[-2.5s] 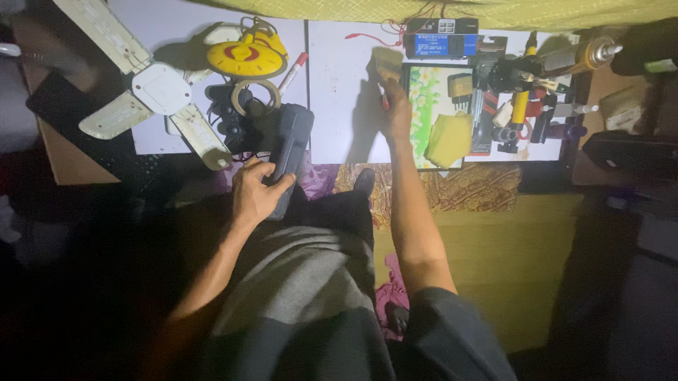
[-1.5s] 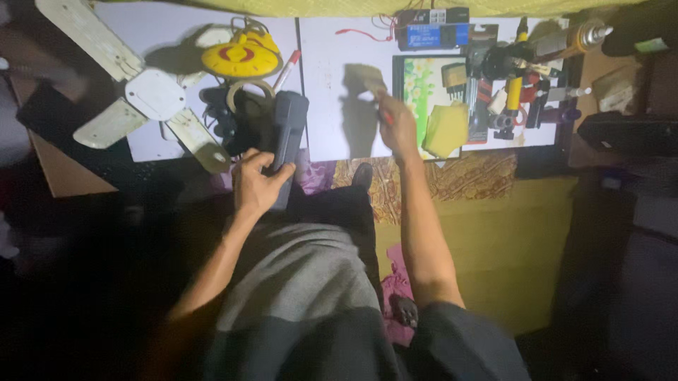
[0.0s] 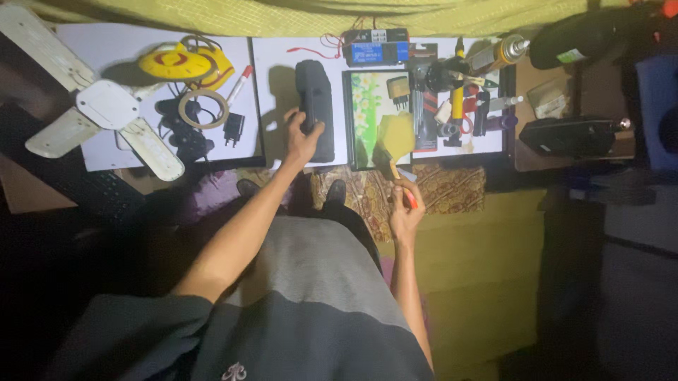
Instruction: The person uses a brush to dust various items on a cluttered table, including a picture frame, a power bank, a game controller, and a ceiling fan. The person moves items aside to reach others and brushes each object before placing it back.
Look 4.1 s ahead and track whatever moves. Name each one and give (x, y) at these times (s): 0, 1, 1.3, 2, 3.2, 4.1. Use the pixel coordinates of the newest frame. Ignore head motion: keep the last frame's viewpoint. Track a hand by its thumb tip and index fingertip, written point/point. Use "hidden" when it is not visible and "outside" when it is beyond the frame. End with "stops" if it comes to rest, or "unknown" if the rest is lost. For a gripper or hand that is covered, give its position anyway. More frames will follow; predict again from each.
paintbrush with red-tipped handle: (394, 174) (388, 181) (385, 175) (362, 136) (330, 97) (290, 155)
black plastic tool case: (316, 110) (314, 101) (315, 74) stops
left hand: (320, 127)/(309, 122) (291, 110)/(286, 107) (290, 88)/(286, 86) (297, 123)/(286, 107) (293, 144)/(294, 121) (267, 144)/(249, 103)
right hand: (396, 188)/(395, 183) (393, 191)/(390, 188) (389, 187)/(387, 184) (358, 161)/(357, 148) (328, 112)/(325, 105) (298, 169)/(296, 159)

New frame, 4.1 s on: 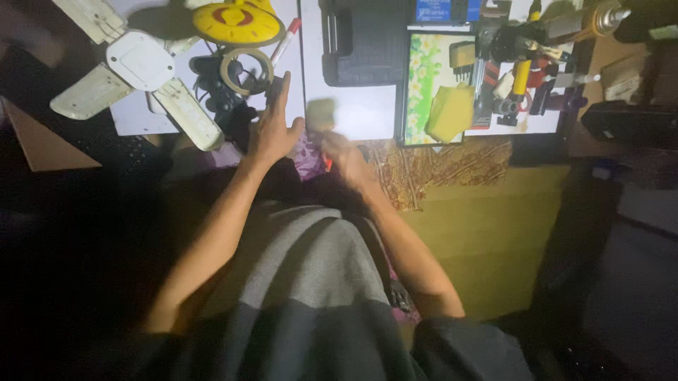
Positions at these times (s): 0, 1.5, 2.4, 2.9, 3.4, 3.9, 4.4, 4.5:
paintbrush with red-tipped handle: (322, 132) (347, 153) (412, 129) (447, 149) (434, 178) (445, 182) (456, 167) (458, 155)
small black power adapter: (274, 91) (272, 92) (327, 89) (333, 124) (342, 119) (346, 122) (356, 119) (362, 125)
left hand: (299, 121)/(283, 72) (287, 114)/(282, 94) (322, 109)/(325, 83) (348, 145)/(353, 113) (347, 140)/(361, 113) (350, 135)/(369, 114) (357, 136)/(373, 112) (362, 138)/(375, 112)
right hand: (330, 149)/(329, 137) (352, 166)/(348, 148) (453, 146)/(457, 137) (493, 181)/(497, 171) (464, 206)/(467, 205) (478, 209)/(481, 205) (499, 184)/(502, 175) (491, 178)/(496, 171)

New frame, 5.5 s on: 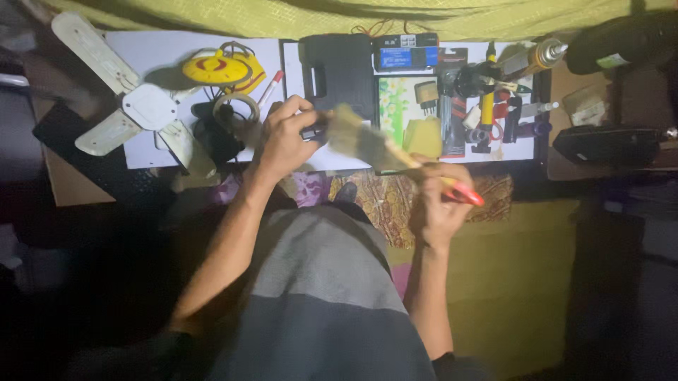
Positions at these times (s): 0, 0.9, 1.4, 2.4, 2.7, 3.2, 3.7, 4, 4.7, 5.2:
paintbrush with red-tipped handle: (394, 156) (419, 151) (401, 144) (428, 193) (421, 181) (310, 167) (314, 156) (325, 165) (318, 164) (394, 162)
small black power adapter: (315, 128) (324, 128) (324, 129) (333, 94) (324, 103) stops
roll of tape: (235, 112) (235, 112) (235, 112) (235, 112) (235, 112) (235, 112) (235, 112) (209, 101) (200, 134) (267, 153)
left hand: (319, 137)/(323, 121) (337, 143)/(329, 119) (318, 124)/(330, 119) (339, 101)/(325, 95) (326, 113)/(302, 85) (255, 166)/(242, 159) (229, 140)/(227, 124) (238, 127)/(236, 120) (238, 147)/(241, 141) (287, 148)/(281, 152)
right hand: (427, 179)/(430, 172) (445, 165)/(449, 165) (436, 159)/(441, 157) (445, 200)/(447, 198) (439, 190)/(441, 187) (312, 176)/(309, 167) (317, 163)/(317, 160) (330, 175)/(330, 172) (358, 155)/(370, 154) (428, 168)/(425, 169)

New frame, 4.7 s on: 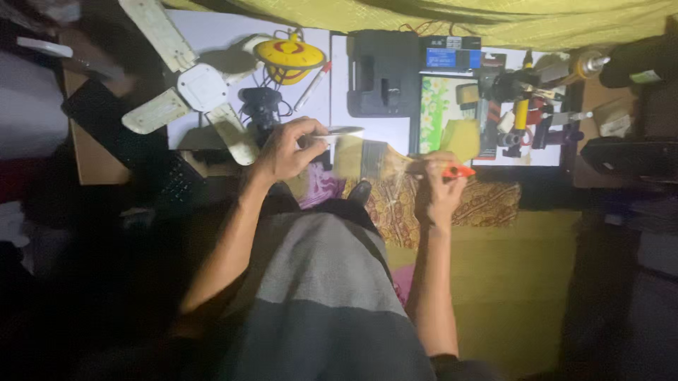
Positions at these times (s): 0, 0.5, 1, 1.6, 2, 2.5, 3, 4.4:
paintbrush with red-tipped handle: (394, 163) (484, 168) (496, 180) (499, 162) (498, 161) (458, 169) (493, 176) (510, 182)
roll of tape: (336, 132) (390, 148) (429, 157) (422, 138) (416, 125) (443, 128) (442, 133) (455, 139)
left hand: (324, 142)/(324, 135) (383, 147)/(370, 150) (414, 157)/(392, 162) (380, 126)/(380, 139) (361, 109)/(365, 139) (401, 125)/(411, 122) (409, 126)/(407, 123) (403, 131)/(401, 114)
right hand: (442, 158)/(449, 157) (522, 177)/(516, 177) (548, 187)/(544, 185) (547, 171)/(539, 168) (530, 171)/(525, 168) (495, 179)/(493, 176) (506, 205)/(506, 197) (557, 210)/(549, 200)

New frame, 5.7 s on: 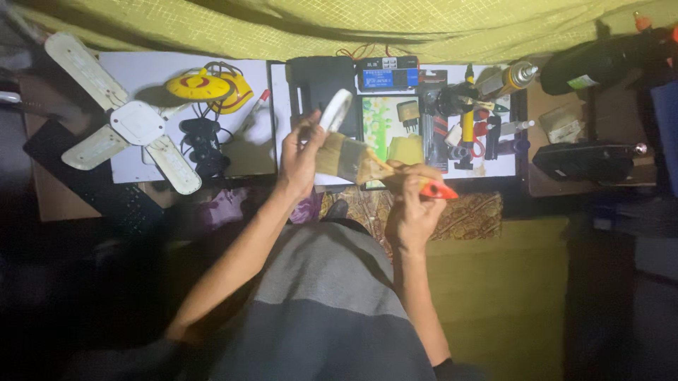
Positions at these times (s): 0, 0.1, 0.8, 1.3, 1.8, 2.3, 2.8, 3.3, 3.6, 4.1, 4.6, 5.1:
paintbrush with red-tipped handle: (373, 169) (380, 168) (445, 166) (419, 168) (413, 160) (365, 147) (311, 180) (330, 206) (338, 208) (336, 147) (314, 160) (305, 182)
roll of tape: (333, 116) (336, 117) (313, 126) (329, 60) (325, 64) (313, 77) stops
white marker with red cap: (256, 109) (256, 109) (256, 109) (256, 109) (256, 109) (256, 109) (256, 109) (263, 105) (267, 102) (286, 153) (265, 161) (252, 152)
left hand: (318, 131)/(321, 126) (327, 131)/(322, 135) (325, 146)/(312, 146) (343, 81)/(334, 80) (336, 91)/(325, 88) (256, 166)/(253, 180) (235, 147)/(217, 137) (268, 107)/(267, 107) (271, 117)/(270, 118) (273, 177)/(277, 172) (261, 177)/(272, 180) (253, 182)/(260, 180)
right hand: (407, 176)/(407, 174) (422, 175)/(419, 171) (484, 184)/(479, 183) (449, 180)/(449, 179) (444, 169)/(444, 167) (395, 141)/(396, 141) (335, 175)/(337, 174) (355, 208)/(356, 207) (364, 212)/(366, 210) (349, 175)/(350, 170) (328, 193)/(331, 188) (326, 199)/(327, 192)

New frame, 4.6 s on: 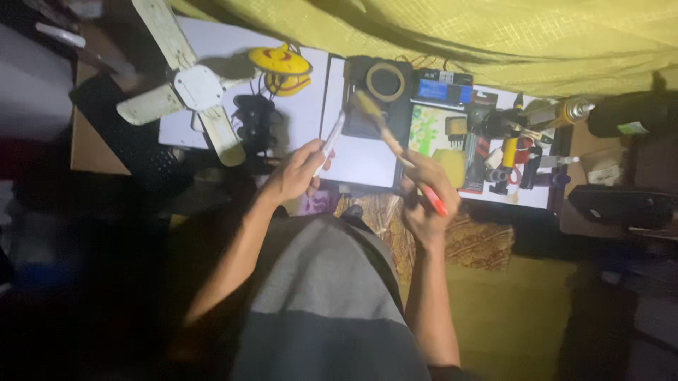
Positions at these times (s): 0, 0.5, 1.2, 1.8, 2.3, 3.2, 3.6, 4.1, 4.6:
paintbrush with red-tipped handle: (394, 146) (375, 166) (430, 188) (424, 176) (418, 185) (340, 153) (332, 151) (349, 120) (371, 105)
white marker with red cap: (332, 139) (321, 127) (315, 159) (333, 102) (337, 89) hidden hidden hidden hidden
left hand: (324, 153)/(331, 159) (314, 156)/(319, 156) (316, 179)/(313, 178) (333, 119)/(332, 110) (332, 115)/(330, 103) (218, 138)/(211, 137) (241, 106)/(218, 87) (300, 71)/(276, 31) (281, 66)/(251, 27)
right hand: (399, 181)/(405, 178) (391, 188)/(395, 181) (446, 193)/(449, 192) (437, 190)/(440, 189) (430, 194)/(434, 194) (353, 150)/(353, 149) (349, 153)/(351, 152) (370, 139)/(372, 138) (378, 128)/(382, 124)

